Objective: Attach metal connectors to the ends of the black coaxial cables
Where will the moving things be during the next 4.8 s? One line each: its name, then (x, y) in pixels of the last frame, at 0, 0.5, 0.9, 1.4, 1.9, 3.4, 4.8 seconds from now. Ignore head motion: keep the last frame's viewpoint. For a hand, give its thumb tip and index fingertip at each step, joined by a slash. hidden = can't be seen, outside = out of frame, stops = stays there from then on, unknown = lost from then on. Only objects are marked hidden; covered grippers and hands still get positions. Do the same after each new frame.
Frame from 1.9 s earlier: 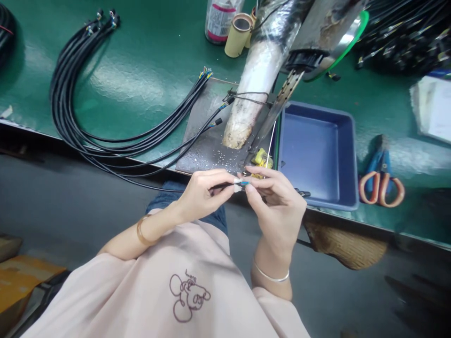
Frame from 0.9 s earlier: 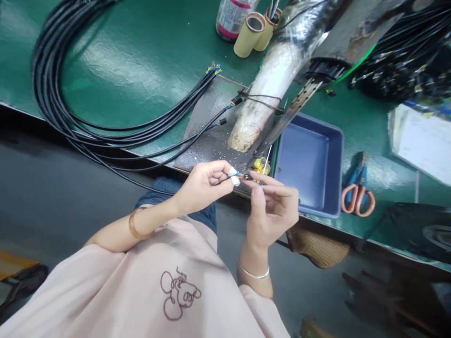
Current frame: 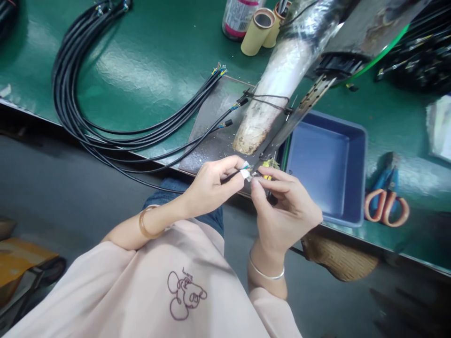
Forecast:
small black and metal connector: (256, 175) (256, 178) (257, 182) (258, 175) (254, 181) (252, 186) (256, 193)
left hand: (247, 175)/(240, 182) (246, 179)/(238, 184) (245, 184)/(238, 188) (248, 175)/(239, 182) (244, 179)/(236, 185) (248, 196)/(236, 192) (242, 199)/(236, 196)
right hand: (252, 180)/(252, 182) (253, 186)/(254, 190) (251, 189)/(253, 189) (251, 186)/(254, 186) (250, 188)/(249, 193) (250, 194)/(250, 181) (267, 197)/(268, 202)

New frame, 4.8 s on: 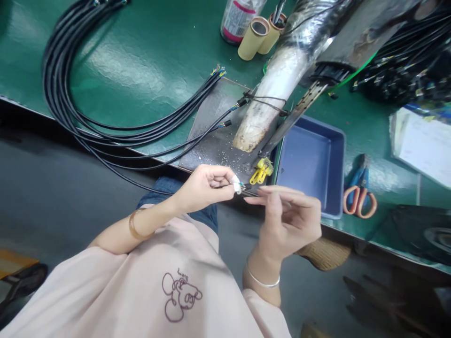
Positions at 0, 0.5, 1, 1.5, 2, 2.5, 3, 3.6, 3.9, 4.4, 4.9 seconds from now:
small black and metal connector: (253, 189) (252, 182) (252, 173) (255, 171) (252, 174) (250, 174) (252, 180) (251, 180) (250, 187) (245, 180) (251, 182)
left hand: (241, 194)/(235, 192) (239, 185)/(233, 189) (240, 177)/(236, 181) (244, 175)/(237, 179) (241, 177)/(235, 182) (239, 176)/(234, 181) (239, 183)/(236, 185) (245, 186)/(234, 185) (244, 193)/(236, 194) (240, 185)/(232, 184) (237, 185)/(234, 186)
right hand: (263, 192)/(265, 197) (246, 184)/(248, 189) (248, 177)/(249, 184) (250, 174)/(251, 181) (247, 178)/(248, 186) (244, 180)/(244, 187) (251, 183)/(255, 187) (253, 192)/(251, 180) (252, 190)/(244, 181) (246, 194)/(241, 184) (247, 188)/(251, 189)

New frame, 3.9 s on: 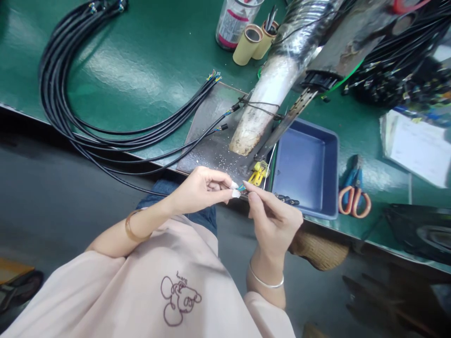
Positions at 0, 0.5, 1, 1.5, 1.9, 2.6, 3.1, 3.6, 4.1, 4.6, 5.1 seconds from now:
small black and metal connector: (247, 190) (243, 183) (249, 185) (250, 174) (253, 173) (248, 177) (250, 185) (247, 193) (248, 185) (251, 187) (244, 193)
left hand: (242, 196)/(234, 197) (238, 188)/(230, 187) (235, 187)/(232, 188) (242, 179)/(237, 179) (244, 176)/(240, 177) (239, 179)/(237, 179) (247, 189)/(235, 189) (239, 195)/(234, 200) (236, 190)/(232, 197) (240, 190)/(235, 196) (237, 192)/(232, 200)
right hand: (250, 192)/(241, 184) (244, 197)/(238, 187) (244, 190)/(249, 192) (244, 183)/(249, 188) (247, 179)/(249, 184) (242, 186)/(246, 194) (252, 187)/(257, 190) (243, 196)/(244, 202) (243, 195)/(242, 195) (250, 186)/(248, 189) (247, 192)/(242, 186)

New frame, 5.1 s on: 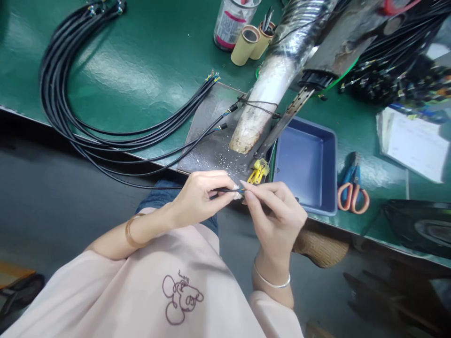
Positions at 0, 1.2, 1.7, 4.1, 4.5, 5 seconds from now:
black coaxial cable: (120, 181) (121, 181) (124, 178) (104, 186) (111, 178) (110, 176)
small black and metal connector: (245, 191) (249, 176) (251, 172) (243, 194) (248, 182) (249, 172)
left hand: (238, 190)/(233, 198) (235, 179)/(232, 184) (237, 175)/(237, 180) (242, 196)/(226, 195) (239, 185)/(231, 187) (236, 173)/(238, 176)
right hand: (248, 190)/(242, 184) (246, 182)/(248, 186) (247, 179)/(250, 185) (256, 194)/(259, 195) (247, 187)/(248, 192) (250, 177)/(251, 185)

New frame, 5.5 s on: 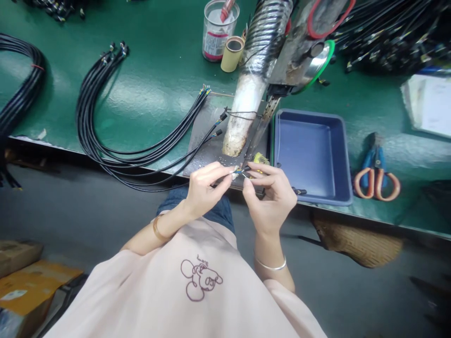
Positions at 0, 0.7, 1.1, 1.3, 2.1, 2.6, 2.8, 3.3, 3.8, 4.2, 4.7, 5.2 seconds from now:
small black and metal connector: (246, 171) (246, 175) (247, 173) (246, 170) (244, 172) (251, 187) (249, 190) (242, 185) (247, 188) (242, 186) (247, 185) (245, 180)
left hand: (235, 175)/(241, 175) (236, 181)/(231, 185) (236, 178)/(231, 182) (236, 175)/(233, 179) (234, 176)/(232, 179) (239, 189)/(234, 188) (238, 191)/(232, 190) (231, 185)/(230, 189) (233, 191)/(235, 195) (232, 186)/(232, 191) (241, 188)/(229, 187) (238, 184)/(228, 185)
right hand: (244, 178)/(246, 185) (246, 179)/(248, 184) (245, 178)/(245, 183) (245, 176)/(246, 182) (241, 183)/(242, 190) (248, 184)/(245, 191) (249, 188)/(244, 188) (242, 190)/(236, 179) (249, 186)/(242, 183) (241, 187)/(238, 189) (276, 193)/(282, 183) (256, 184)/(255, 186)

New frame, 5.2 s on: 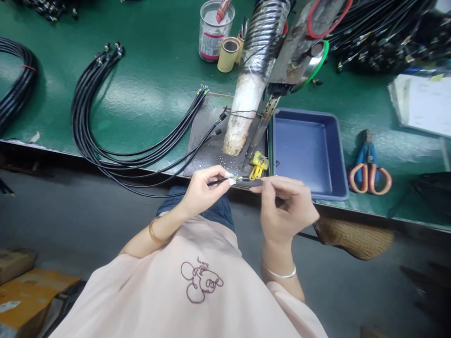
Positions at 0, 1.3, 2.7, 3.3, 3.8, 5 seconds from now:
small black and metal connector: (246, 178) (245, 171) (254, 193) (250, 189) (246, 184) (250, 187)
left hand: (239, 183)/(229, 184) (239, 174)/(230, 175) (244, 194)/(239, 196) (238, 188)/(236, 194) (237, 190)/(237, 194) (246, 193)/(236, 194)
right hand: (257, 182)/(256, 184) (243, 178)/(244, 184) (248, 192)/(246, 202) (247, 187)/(245, 185) (246, 184)/(244, 188) (250, 187)/(247, 180)

